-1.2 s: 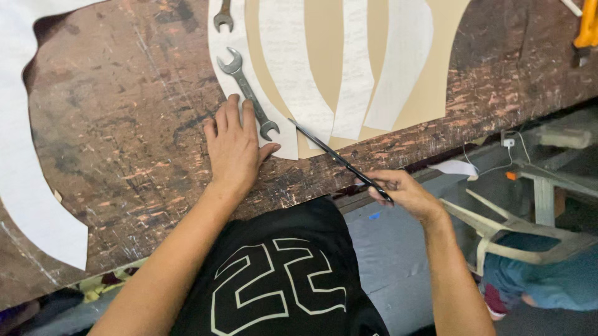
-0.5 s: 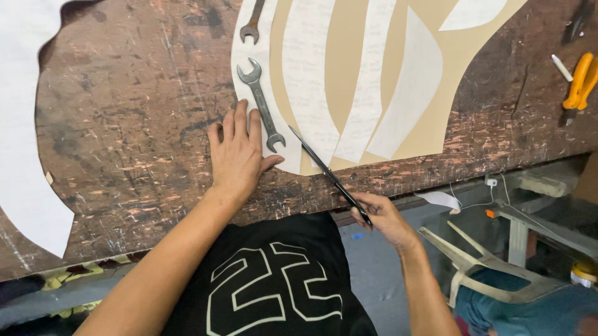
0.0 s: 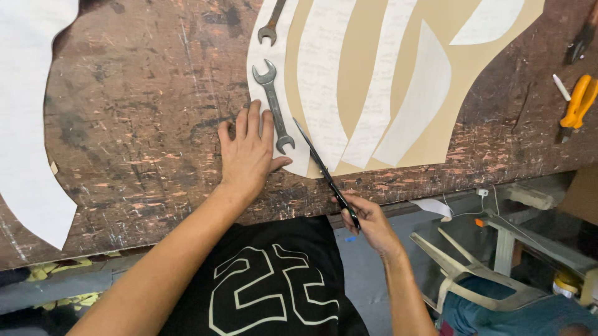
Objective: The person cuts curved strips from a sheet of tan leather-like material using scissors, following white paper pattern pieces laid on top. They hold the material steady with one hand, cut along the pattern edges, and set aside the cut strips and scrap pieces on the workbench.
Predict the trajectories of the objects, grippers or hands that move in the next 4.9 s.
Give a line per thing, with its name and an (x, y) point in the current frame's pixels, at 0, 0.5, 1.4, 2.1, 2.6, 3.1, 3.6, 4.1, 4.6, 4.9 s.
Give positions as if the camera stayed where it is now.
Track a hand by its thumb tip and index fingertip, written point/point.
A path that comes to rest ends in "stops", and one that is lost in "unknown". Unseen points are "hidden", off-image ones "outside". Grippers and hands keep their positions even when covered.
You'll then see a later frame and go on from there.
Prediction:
black scissors: (328, 177) (317, 173) (300, 165) (289, 154) (280, 136) (277, 114) (275, 100) (271, 96) (269, 91) (265, 92)
left hand: (287, 163)/(265, 111) (287, 163)/(265, 112) (282, 157)/(266, 108) (254, 114)/(251, 37) (252, 113)/(254, 38) (252, 113)/(256, 41) (252, 110)/(258, 39) (254, 111)/(256, 43) outside (266, 9)/outside
right hand: (340, 212)/(332, 199) (325, 209)/(317, 196) (302, 204)/(297, 190) (283, 185)/(280, 173) (271, 165)/(268, 158) (265, 144)/(261, 138) (259, 129)/(257, 124) (256, 120)/(253, 119) (250, 123)/(251, 113) (246, 126)/(246, 118)

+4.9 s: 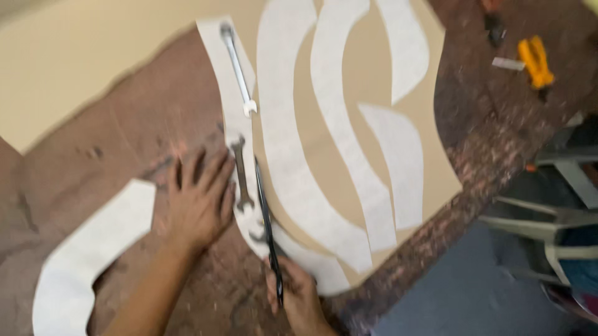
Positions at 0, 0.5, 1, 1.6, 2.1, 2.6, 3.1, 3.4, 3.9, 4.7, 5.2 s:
black scissors: (269, 233) (271, 231) (265, 229) (265, 218) (262, 220) (260, 216) (263, 217) (264, 215) (261, 207) (252, 189) (251, 185)
left hand: (233, 187)/(230, 160) (236, 188)/(231, 163) (238, 193)/(232, 164) (239, 198)/(235, 171) (244, 142)/(244, 118) (236, 124)/(236, 99) (233, 131)/(228, 102) (234, 132)/(229, 104) stops
right hand: (271, 277)/(266, 265) (271, 270)/(264, 260) (264, 267)/(260, 256) (259, 258)/(257, 247) (260, 259)/(255, 245) (258, 260)/(252, 246) (258, 255)/(256, 245) (258, 257)/(256, 244) (251, 243)/(252, 236) (238, 229)/(242, 215) (236, 224)/(240, 212)

